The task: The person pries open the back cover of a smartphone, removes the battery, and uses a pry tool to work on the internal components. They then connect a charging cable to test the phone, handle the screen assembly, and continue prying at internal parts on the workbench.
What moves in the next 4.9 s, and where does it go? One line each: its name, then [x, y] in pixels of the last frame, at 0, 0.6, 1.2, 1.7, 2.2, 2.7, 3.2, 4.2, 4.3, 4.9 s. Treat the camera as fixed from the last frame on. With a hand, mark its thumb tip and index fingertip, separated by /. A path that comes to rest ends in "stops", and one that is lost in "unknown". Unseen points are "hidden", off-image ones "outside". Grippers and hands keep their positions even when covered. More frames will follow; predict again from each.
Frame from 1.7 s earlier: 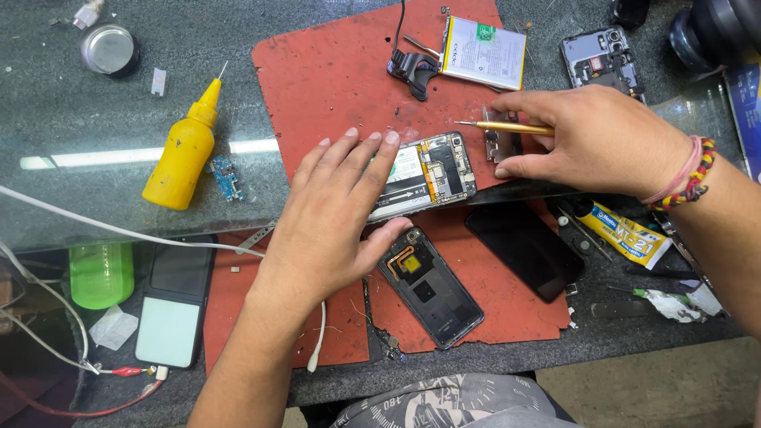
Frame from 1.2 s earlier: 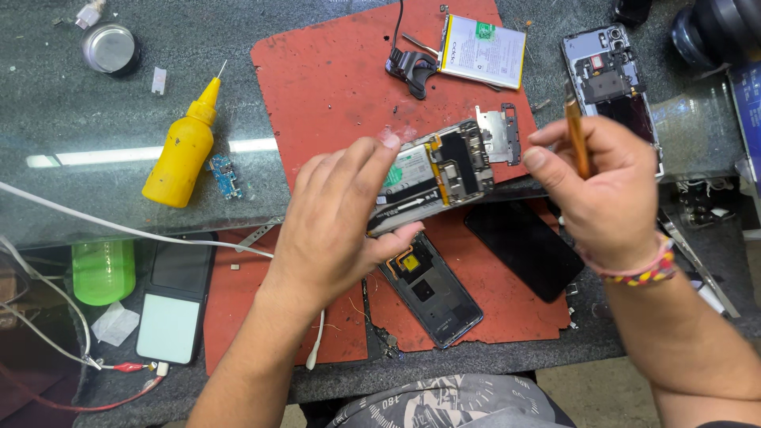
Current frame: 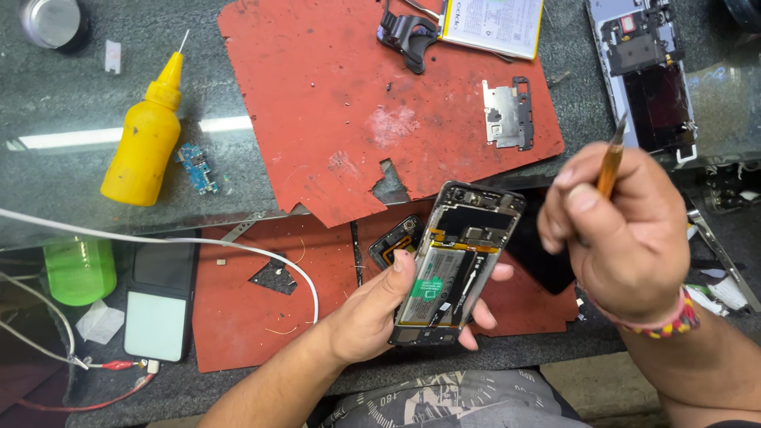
opened smartphone with exposed battery: [455, 264] [452, 258] [457, 261] [450, 258] [450, 257] [457, 254] [464, 250] [463, 253] [462, 252] [452, 254]
orange-handled screwdriver: [610, 166] [520, 276] [519, 243] [520, 254] [508, 278] [514, 262] [518, 252] [518, 262] [517, 262] [519, 270]
left hand: [401, 247]/[486, 250] [409, 261]/[472, 270] [421, 270]/[479, 248] [407, 272]/[470, 260] [409, 281]/[468, 254] [418, 293]/[471, 244] [426, 296]/[474, 236] [423, 299]/[474, 239] [422, 299]/[473, 238] [409, 301]/[466, 244]
right hand: [571, 200]/[562, 189] [477, 280]/[461, 241] [478, 269]/[477, 256] [478, 262]/[479, 234] [469, 262]/[474, 238] [474, 260]/[485, 241] [484, 260]/[490, 248] [492, 266]/[494, 248] [491, 265]/[493, 247] [481, 261]/[492, 239]

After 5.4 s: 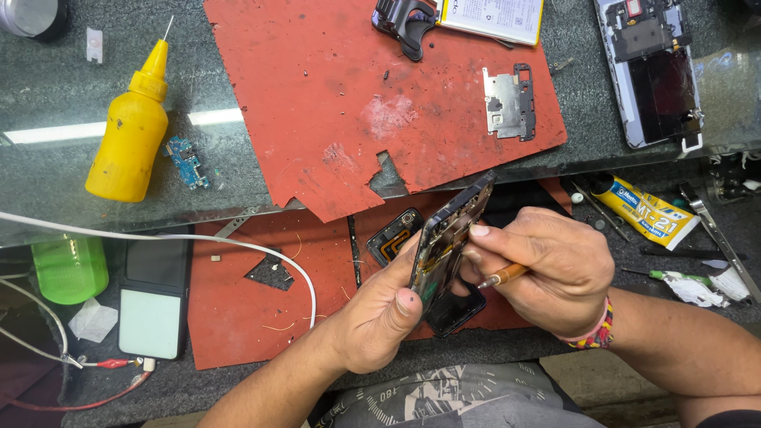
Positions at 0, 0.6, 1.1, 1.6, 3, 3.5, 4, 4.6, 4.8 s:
opened smartphone with exposed battery: [447, 244] [456, 243] [449, 255] [462, 258] [453, 249] [450, 242] [466, 240] [459, 252] [463, 250]
orange-handled screwdriver: [504, 276] [516, 242] [537, 233] [529, 230] [535, 220] [490, 293] [504, 261] [526, 211] [531, 202]
left hand: [409, 300]/[459, 228] [413, 296]/[467, 235] [396, 287]/[469, 252] [413, 304]/[476, 248] [404, 284]/[468, 241] [413, 280]/[466, 228] [430, 288]/[470, 218] [414, 285]/[471, 236] [419, 289]/[476, 235]
right hand: [470, 254]/[475, 230] [481, 248]/[496, 240] [492, 253]/[513, 215] [484, 259]/[488, 243] [481, 244]/[489, 203] [458, 252]/[463, 236] [486, 263]/[492, 249] [481, 251]/[476, 206] [486, 252]/[483, 220]

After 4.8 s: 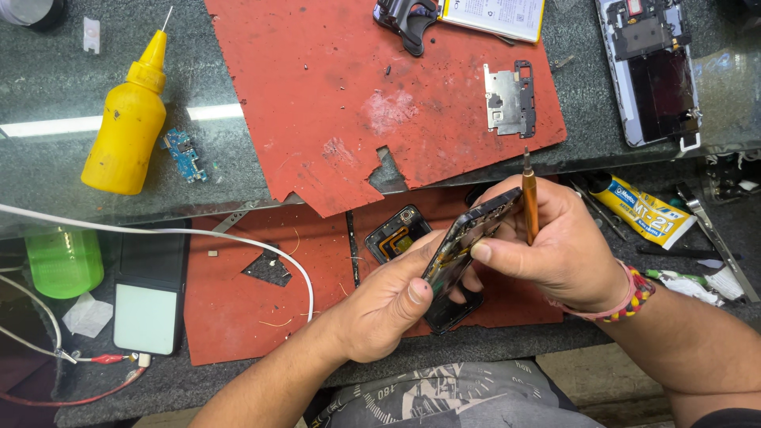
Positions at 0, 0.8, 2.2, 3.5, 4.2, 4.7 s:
opened smartphone with exposed battery: [461, 247] [461, 248] [458, 249] [367, 235] [266, 205] [274, 221]
orange-handled screwdriver: [529, 200] [532, 198] [529, 238] [537, 145] [420, 212] [420, 212]
white charging cable: [184, 231] [184, 231] [184, 231] [184, 231] [184, 231] [74, 205]
left hand: [418, 286]/[474, 233] [419, 285]/[476, 233] [435, 259]/[452, 239] [345, 218]/[371, 202] [211, 205]/[249, 129] [220, 212]/[250, 133]
right hand: [484, 249]/[481, 218] [483, 249]/[478, 219] [466, 262]/[474, 239] [526, 175]/[528, 138] [372, 340]/[338, 327] [358, 353]/[337, 338]

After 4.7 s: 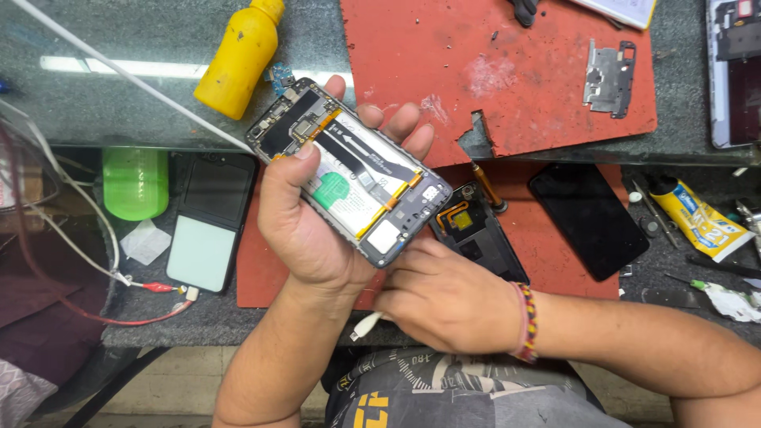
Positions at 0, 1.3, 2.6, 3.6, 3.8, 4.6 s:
opened smartphone with exposed battery: [350, 172] [333, 170] [406, 151] stops
white charging cable: [190, 117] [207, 147] [253, 190] [261, 194] [261, 195] [269, 195]
left hand: [306, 153]/[339, 83] [347, 188]/[337, 89] [372, 134]/[372, 108] [388, 140]/[376, 98] [389, 141]/[376, 95] [383, 138]/[375, 100]
right hand: [398, 319]/[379, 301] [437, 255]/[426, 277] [437, 253]/[433, 247] [441, 244]/[432, 248] [443, 244]/[433, 252] [450, 250]/[433, 256]

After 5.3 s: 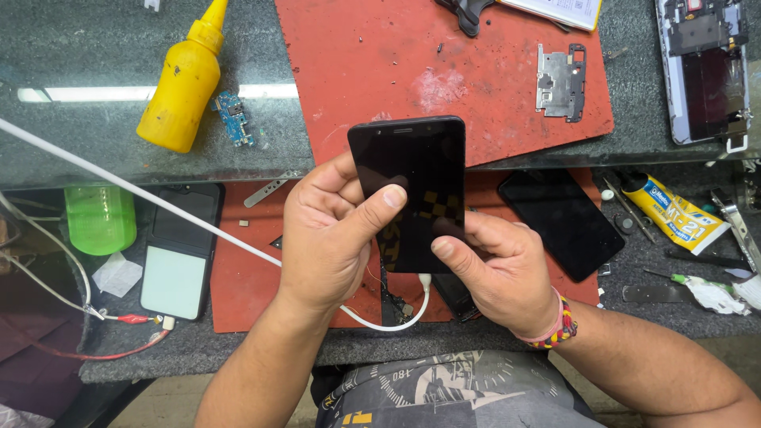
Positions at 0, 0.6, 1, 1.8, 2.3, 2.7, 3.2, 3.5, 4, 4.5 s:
opened smartphone with exposed battery: [414, 194] [415, 193] [414, 190] [417, 211] [416, 213] [388, 249] [410, 274] [423, 282] [429, 268] [438, 241]
white charging cable: [220, 233] [219, 233] [219, 232] [218, 241] [215, 238] [212, 228] [213, 239] [212, 241] [207, 247] [197, 267]
left hand: [394, 191]/[396, 153] [378, 176]/[398, 154] [379, 178]/[401, 154] [396, 201]/[402, 179] [393, 185]/[394, 154] [385, 184]/[432, 184] [428, 203]/[464, 186] [445, 213]/[470, 187] [436, 219]/[450, 180] [412, 220]/[397, 141]
right hand: [439, 244]/[426, 218] [443, 239]/[428, 221] [445, 231]/[422, 220] [440, 261]/[430, 236] [435, 279]/[424, 242] [447, 283]/[453, 225] [445, 270]/[448, 181] [444, 277]/[448, 196] [456, 256]/[478, 170] [503, 241]/[477, 185]

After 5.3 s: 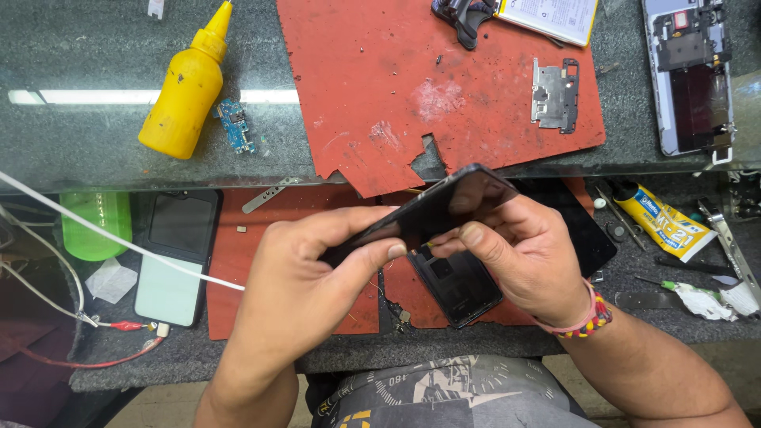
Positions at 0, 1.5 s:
opened smartphone with exposed battery: [422, 214] [408, 120]
white charging cable: [167, 262] [139, 235]
left hand: [396, 252]/[401, 219] [372, 159]/[384, 112]
right hand: [469, 233]/[455, 210] [544, 200]/[536, 171]

